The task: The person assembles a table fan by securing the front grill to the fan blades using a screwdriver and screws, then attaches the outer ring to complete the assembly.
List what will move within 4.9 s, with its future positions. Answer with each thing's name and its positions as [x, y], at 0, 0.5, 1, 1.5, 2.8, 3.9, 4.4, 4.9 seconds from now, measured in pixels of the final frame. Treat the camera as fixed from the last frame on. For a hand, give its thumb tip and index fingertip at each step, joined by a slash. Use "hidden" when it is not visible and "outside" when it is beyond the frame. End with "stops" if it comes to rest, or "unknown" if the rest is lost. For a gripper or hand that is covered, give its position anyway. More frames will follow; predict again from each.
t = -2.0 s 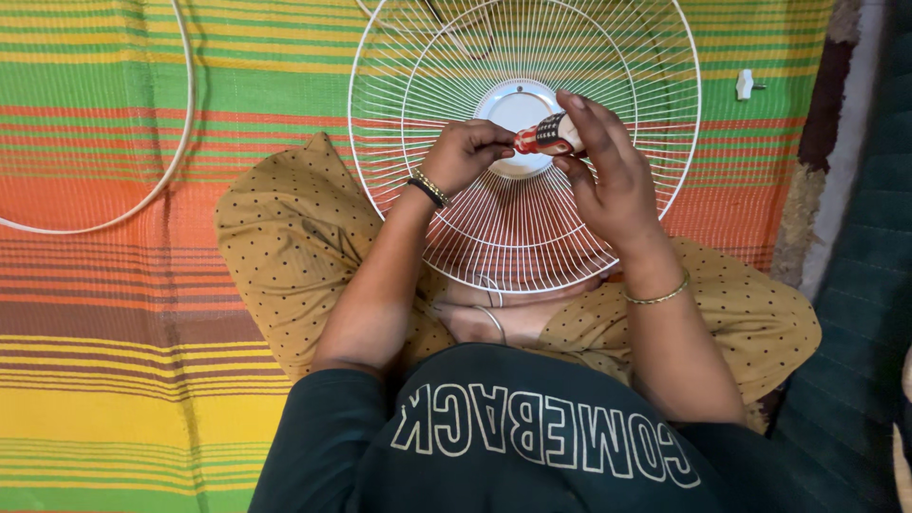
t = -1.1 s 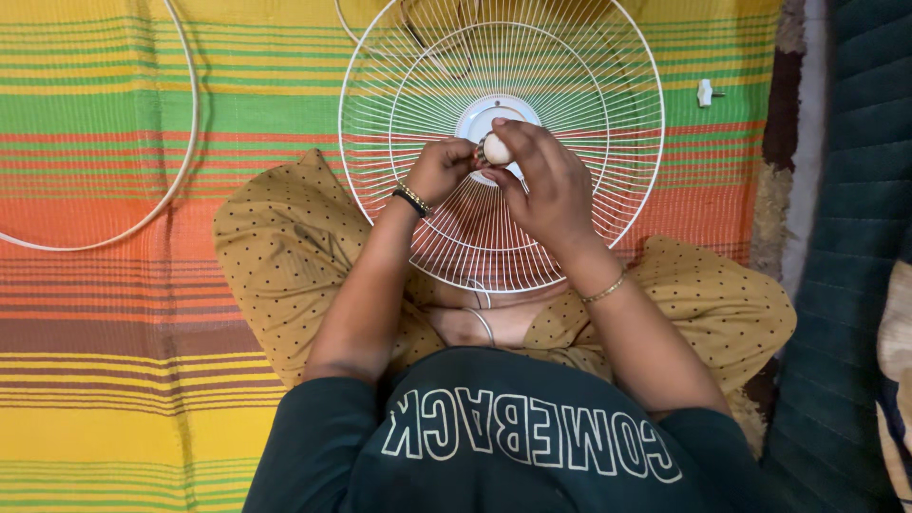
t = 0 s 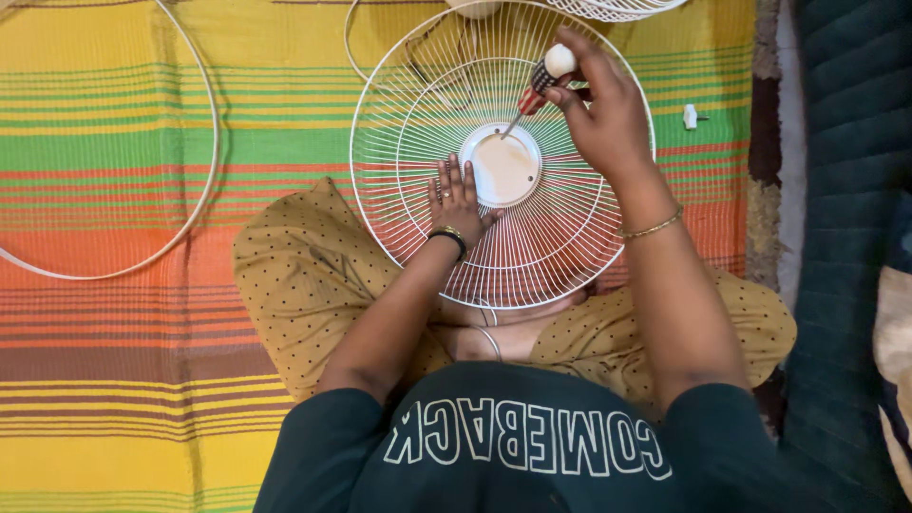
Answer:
screwdriver with stars-and-stripes handle: [536, 95] [533, 92] [531, 92] [510, 90] [518, 91] [707, 102] [651, 116] [654, 114]
white wire front fan grill: [502, 162] [502, 162] [502, 162] [502, 162] [502, 162] [502, 162] [507, 161] [500, 210]
left hand: [503, 211]/[464, 161] [506, 227]/[462, 156] [506, 227]/[462, 156] [506, 226]/[462, 153] [509, 223]/[463, 154] [364, 132]/[327, 116] [368, 150]/[369, 152] [348, 217]/[349, 209]
right hand: [547, 93]/[564, 30] [549, 86]/[571, 24] [542, 84]/[559, 26] [510, 93]/[520, 44] [501, 82]/[540, 47] [751, 141]/[742, 139] [645, 170]/[665, 168] [668, 197]/[668, 202]

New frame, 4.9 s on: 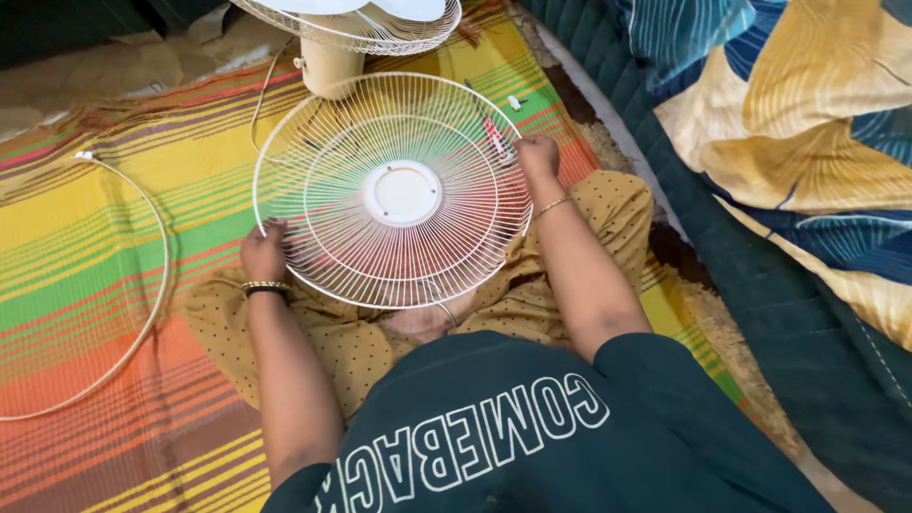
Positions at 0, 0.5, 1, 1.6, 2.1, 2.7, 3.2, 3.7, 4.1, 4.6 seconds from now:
white wire front fan grill: [402, 192] [386, 180] [365, 181] [295, 151] [286, 198] [267, 201] [206, 176] [324, 72] [365, 40] [78, 98]
white table fan body with blades and rear grill: [349, 26] [349, 26] [349, 26] [349, 26] [349, 26] outside outside outside stops
left hand: [279, 221]/[281, 221] [238, 212]/[245, 221] [240, 207]/[216, 208] [138, 238]/[71, 191] [120, 273]/[111, 260] [152, 279]/[134, 271] [184, 336]/[172, 334] [190, 214]/[172, 158] [162, 106]/[165, 72] [99, 281]/[65, 270]
right hand: [514, 140]/[518, 146] [515, 132]/[515, 136] [485, 134]/[487, 139] [446, 100]/[433, 116] [432, 90]/[441, 61] [378, 72]/[366, 24] [388, 65]/[388, 52] [491, 45]/[482, 29] [500, 12]/outside [497, 52]/[492, 56]

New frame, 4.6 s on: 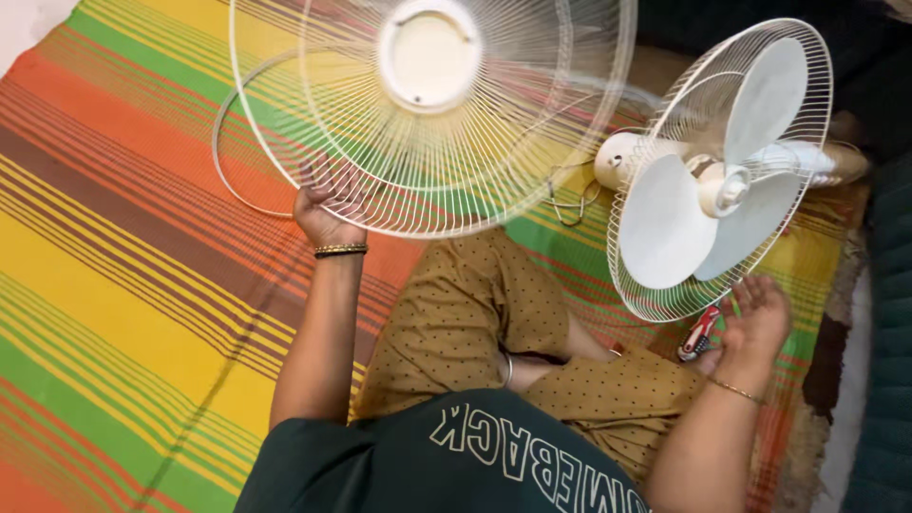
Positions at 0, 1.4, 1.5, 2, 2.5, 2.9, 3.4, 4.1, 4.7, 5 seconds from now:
white wire front fan grill: [429, 57] [342, 155] stops
white table fan body with blades and rear grill: [724, 190] [729, 198] [715, 206] [681, 187] [623, 154] [640, 161] [648, 194] [643, 210] [631, 204] [629, 199]
left hand: [321, 187]/[310, 160] [651, 153]/[646, 107] [617, 152]/[623, 113] [559, 116]/[557, 113] [491, 127]/[479, 139] [491, 136]/[493, 139] [491, 173]/[489, 178] [501, 173]/[497, 159] [498, 165]/[491, 163] [495, 166]/[488, 161]
right hand: [776, 279]/[766, 275] [726, 271]/[731, 275] [729, 271]/[730, 275] [772, 270]/[748, 268] [742, 236]/[764, 230] [779, 249]/[769, 241] [805, 281]/[788, 276] [781, 314]/[791, 309] [752, 310]/[759, 321] [749, 303]/[760, 312]

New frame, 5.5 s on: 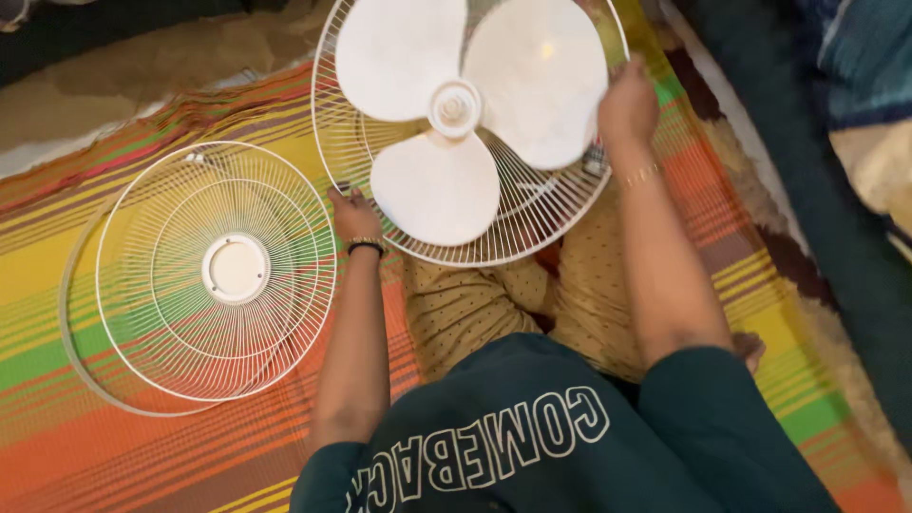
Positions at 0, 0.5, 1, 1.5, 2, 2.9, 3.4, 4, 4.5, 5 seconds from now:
white wire front fan grill: [232, 269] [232, 269] [232, 269] [232, 269] [222, 296] [558, 95] [557, 158] [548, 160] [546, 161] [538, 163]
white table fan body with blades and rear grill: [455, 110] [537, 193] [518, 180] [537, 160] [539, 170] [569, 194] stops
left hand: [355, 188]/[341, 188] [414, 235]/[377, 205] [482, 246]/[427, 209] [313, 305]/[268, 304] [318, 324]/[313, 312] [298, 294]/[315, 277] [379, 274]/[388, 260] [383, 280]/[381, 254] [384, 280]/[374, 253] [377, 279]/[368, 259]
right hand: [617, 76]/[629, 71] [684, 217]/[687, 220] [667, 211]/[668, 222] [670, 183]/[663, 173] [694, 161]/[699, 149] [877, 130]/[859, 35] [703, 176]/[756, 127] [698, 169]/[730, 128] [696, 172]/[725, 134] [693, 173]/[723, 135]

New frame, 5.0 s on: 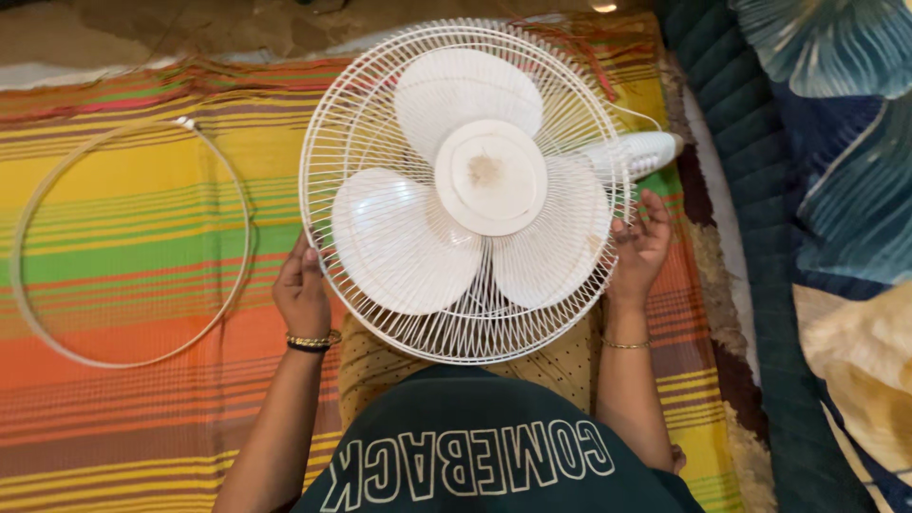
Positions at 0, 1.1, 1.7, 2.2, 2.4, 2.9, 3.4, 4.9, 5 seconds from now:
white wire front fan grill: [484, 180] [496, 177] [519, 184] [522, 181] [522, 181] [532, 175] [525, 183] [507, 177] [509, 176]
white plastic outer ring: [133, 242] [133, 242] [133, 242] [160, 255] [158, 249] [119, 128] [542, 120] [490, 186] [493, 187]
left hand: [312, 251]/[309, 230] outside [377, 261]/[384, 239] [226, 314]/[251, 318] [233, 301]/[250, 299] [174, 258]/[175, 239] [289, 275]/[304, 234] [371, 262]/[343, 203] [373, 263]/[342, 209]
right hand: [615, 223]/[649, 196] [606, 217]/[639, 192] [607, 209]/[644, 181] [611, 206]/[642, 176] [612, 207]/[647, 178] [626, 217]/[652, 188] [908, 265]/[796, 154] [647, 196]/[635, 185] [656, 190]/[636, 185]

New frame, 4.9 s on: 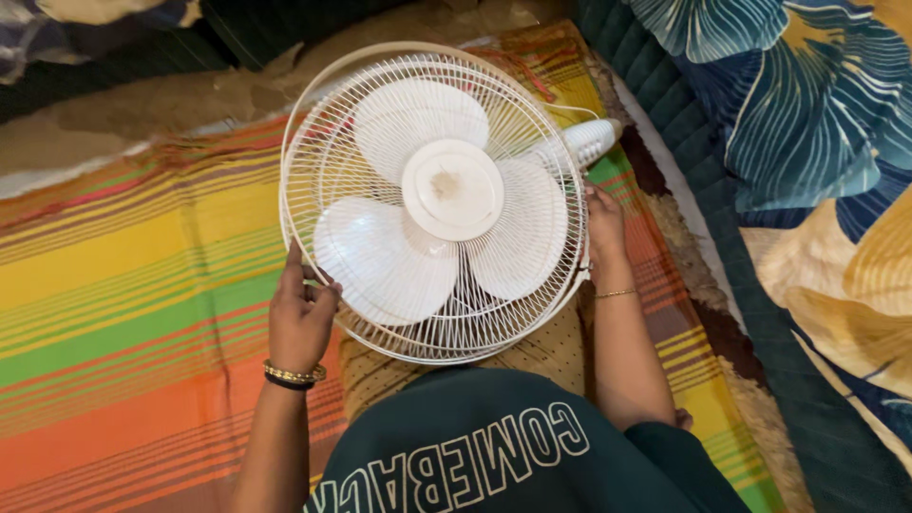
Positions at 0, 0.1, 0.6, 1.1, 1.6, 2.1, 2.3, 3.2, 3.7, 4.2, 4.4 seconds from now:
white wire front fan grill: [450, 192] [452, 191] [455, 192] [456, 192] [458, 191] [459, 187] [460, 190] [453, 187] [419, 159] [419, 157] [420, 147]
white table fan body with blades and rear grill: [446, 218] [446, 218] [446, 218] [446, 218] [446, 218] [446, 218] [446, 218] [439, 211] [408, 193] [410, 190] [413, 183]
white plastic outer ring: [433, 202] [436, 203] [434, 213] [413, 213] [405, 206] [391, 203] [393, 208] [390, 204] [375, 207] [381, 206] [392, 204]
left hand: [331, 289]/[297, 239] [333, 290]/[297, 245] [324, 300]/[290, 259] [330, 302]/[297, 260] [324, 299]/[301, 262] [327, 297]/[297, 258] [328, 298]/[297, 258] [327, 306]/[294, 260] [279, 251]/[270, 237] [283, 267]/[268, 252] [277, 258]/[268, 241]
right hand: [588, 190]/[577, 182] [594, 183]/[577, 182] [583, 181]/[578, 179] [578, 189]/[577, 180] [573, 189]/[574, 190] [576, 187]/[577, 187] [578, 189]/[577, 190] [575, 188]/[567, 188] [547, 182]/[552, 172] [552, 183]/[558, 177] [552, 183]/[571, 184]

